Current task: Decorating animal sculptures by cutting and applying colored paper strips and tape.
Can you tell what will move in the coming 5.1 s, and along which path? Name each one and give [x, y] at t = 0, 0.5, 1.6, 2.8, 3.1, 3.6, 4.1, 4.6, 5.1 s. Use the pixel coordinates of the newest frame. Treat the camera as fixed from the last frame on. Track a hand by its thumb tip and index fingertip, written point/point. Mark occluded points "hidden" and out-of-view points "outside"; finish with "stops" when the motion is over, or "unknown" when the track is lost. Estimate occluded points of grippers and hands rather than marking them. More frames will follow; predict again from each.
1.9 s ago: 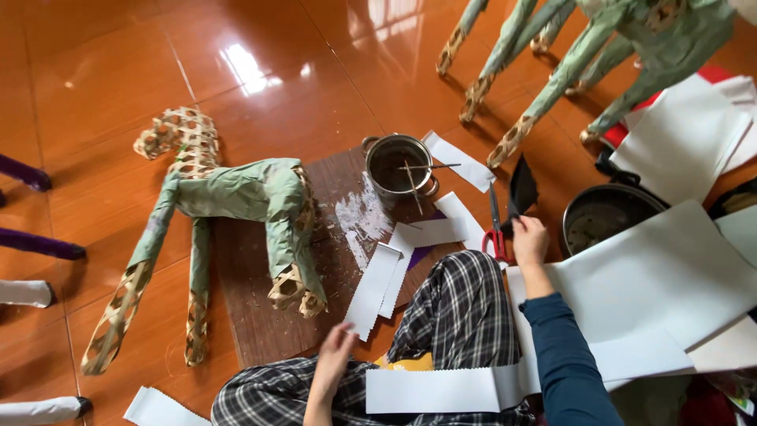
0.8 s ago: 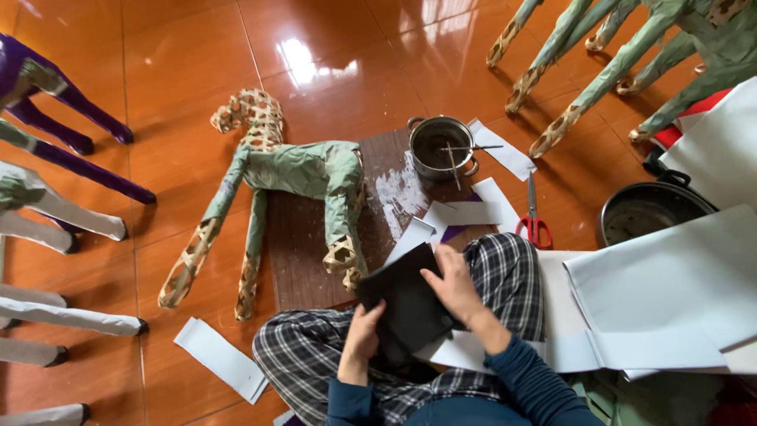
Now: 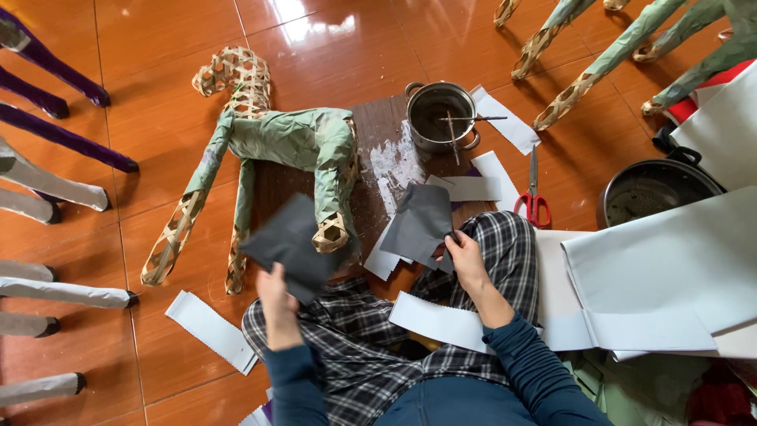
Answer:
black paper square: [420, 225] [424, 226] [395, 251] [344, 240] [344, 242] [360, 249] [376, 254] stops
left hand: [276, 263]/[270, 260] [281, 252]/[254, 254] [360, 256]/[354, 242] [354, 254]/[332, 243] [354, 235]/[334, 228] [361, 227]/[333, 214] [371, 234]/[346, 215] [373, 234]/[367, 227] [373, 231]/[368, 226]
right hand: [446, 236]/[442, 230] [445, 236]/[442, 232] [420, 246]/[421, 248] [356, 227]/[360, 228] [355, 226]/[360, 220] [358, 232]/[357, 222] [409, 254]/[407, 262] [381, 263]/[382, 263] [389, 250]/[393, 257]

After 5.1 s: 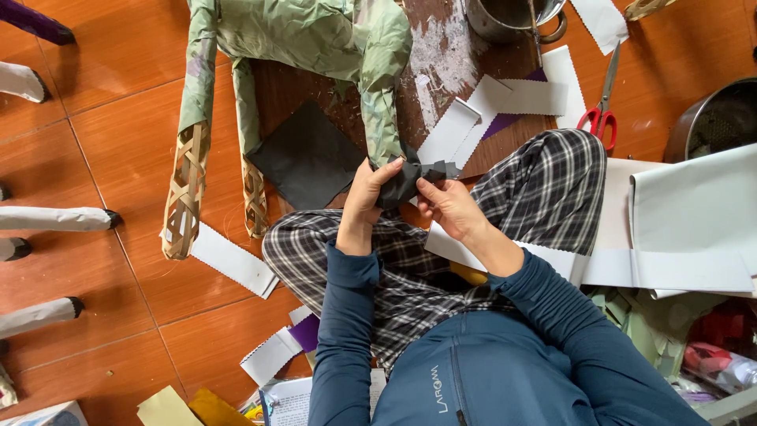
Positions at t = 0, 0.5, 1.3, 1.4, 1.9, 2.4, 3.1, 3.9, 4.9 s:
black paper square: [405, 183] [399, 182] [390, 196] [389, 196] [390, 185] [381, 179] [382, 188] [379, 186] hidden
purple paper strip with white back: [459, 248] [459, 248] [459, 248] [459, 248] [473, 252] [467, 211] [575, 86] [496, 99] [426, 156]
left hand: [405, 159]/[396, 151] [402, 162]/[392, 149] [393, 162]/[393, 154] [392, 161]/[392, 154] [396, 159]/[393, 153] [384, 159]/[383, 157] [382, 165]/[391, 149] [383, 161]/[379, 157] [356, 178]/[356, 185]
right hand: [419, 180]/[421, 187] [410, 177]/[416, 169] [402, 172]/[392, 166] [399, 178]/[389, 165] [460, 220]/[466, 207] [476, 205]/[475, 204] outside [447, 110]/[431, 81] [392, 202]/[380, 180]

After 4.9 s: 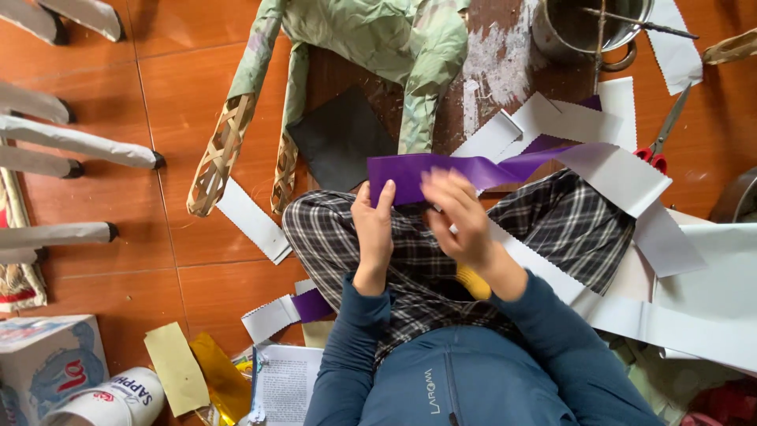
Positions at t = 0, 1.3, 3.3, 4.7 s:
bamboo horse frame partly covered in green paper: [352, 30] [361, 30] [340, 42] [354, 39]
purple paper strip with white back: [473, 173] [479, 178] [521, 165] [420, 179]
left hand: [396, 179]/[394, 185] [417, 187]/[396, 163] [485, 189]/[490, 180] [396, 168]/[348, 145]
right hand: [427, 209]/[420, 186] [440, 197]/[442, 194] [438, 171]/[433, 183] [424, 138]/[407, 166]

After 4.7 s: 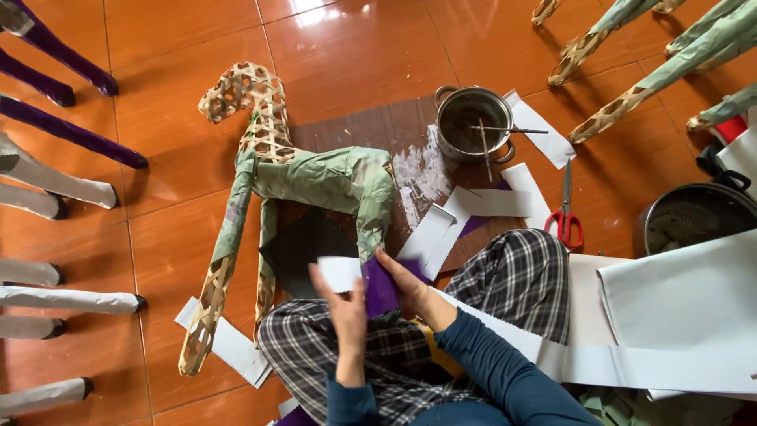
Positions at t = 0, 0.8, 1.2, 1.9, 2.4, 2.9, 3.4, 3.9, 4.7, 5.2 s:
purple paper strip with white back: [378, 284] [402, 248] [394, 249] [381, 286] [384, 241] [398, 237] [400, 237] [402, 237] [395, 250] [396, 242]
left hand: [356, 277]/[312, 264] [387, 263]/[364, 239] [395, 265]/[361, 239] [371, 259]/[327, 237] [411, 241]/[412, 206] [377, 241]/[381, 242] [387, 247]/[387, 239] [401, 251]/[380, 230] [407, 249]/[369, 220] [407, 247]/[368, 217]
right hand: [377, 247]/[368, 271] [393, 250]/[391, 252] [407, 258]/[397, 264] [368, 237]/[362, 252] [394, 249]/[392, 245] [412, 235]/[418, 232] [425, 225]/[435, 231] [446, 226]/[449, 231] [417, 235]/[424, 236] [422, 226]/[416, 219]

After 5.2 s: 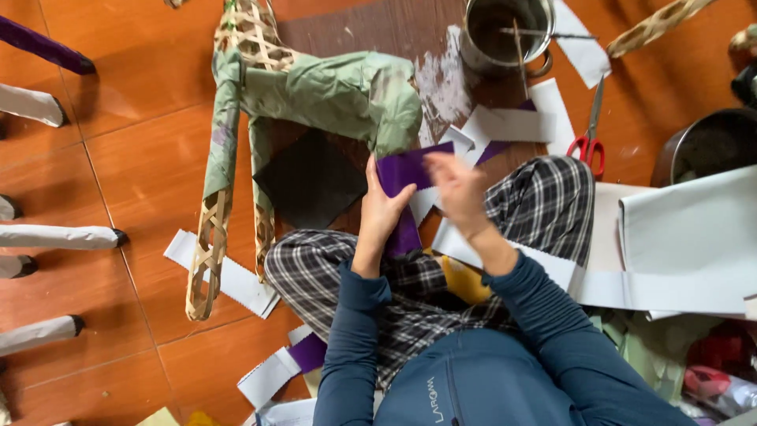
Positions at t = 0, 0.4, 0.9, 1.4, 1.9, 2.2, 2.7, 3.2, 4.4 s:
bamboo horse frame partly covered in green paper: [313, 92] [316, 93] [312, 94] [319, 92] [308, 101] [308, 102] [310, 111] [308, 111] [310, 104]
purple paper strip with white back: [405, 180] [400, 205] [396, 205] [401, 202] [396, 203] [397, 202] [397, 206] [399, 202] [403, 197]
wooden glue stick: [520, 59] [520, 59] [520, 59] [520, 59] [492, 57] [486, 68] [476, 87] [464, 154] [356, 222]
left hand: [417, 185]/[373, 151] [422, 187]/[376, 146] [366, 149]/[362, 143] [371, 149]/[379, 141] [367, 149]/[370, 142] [369, 148]/[371, 139] [366, 151]/[369, 139] [365, 154]/[368, 137] [334, 154]/[364, 136]
right hand: [435, 162]/[428, 154] [395, 126]/[382, 149] [397, 128]/[380, 144] [434, 152]/[429, 154] [507, 80]/[500, 69] [498, 107]/[502, 100] [489, 112]/[479, 111] [467, 123]/[445, 111] [393, 222]/[391, 226]

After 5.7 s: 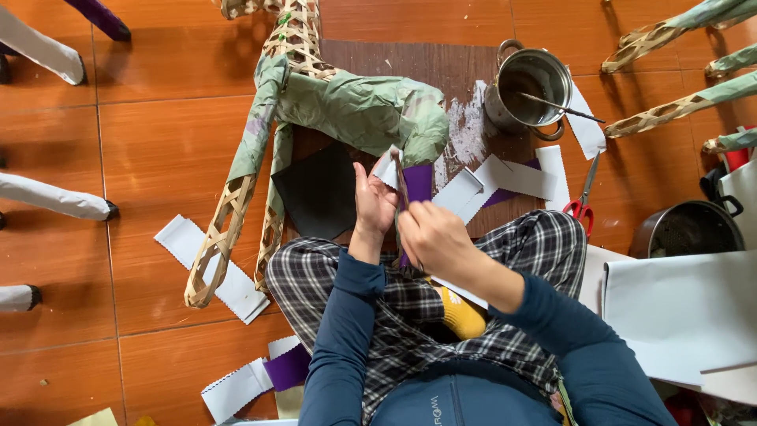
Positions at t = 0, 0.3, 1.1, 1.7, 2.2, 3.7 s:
bamboo horse frame partly covered in green paper: [343, 104] [341, 106] [354, 97] [357, 111] [350, 95] [329, 106]
black paper square: hidden [419, 269] [405, 258] [402, 248] [400, 242] [395, 229]
purple paper strip with white back: [415, 189] [416, 214] [410, 201] [407, 214] [400, 192] [392, 177]
wooden glue stick: [403, 195] [493, 126] [521, 126] stops
left hand: [355, 160]/[392, 149] [354, 160]/[391, 148] [384, 154]/[397, 145] [409, 165]/[395, 126] [390, 126]/[367, 99] [250, 260]/[247, 255]
right hand: [402, 226]/[408, 226] [496, 153]/[486, 154] [433, 205]/[405, 202] [411, 210]/[402, 192] [400, 202]/[403, 180] [398, 201]/[395, 187]

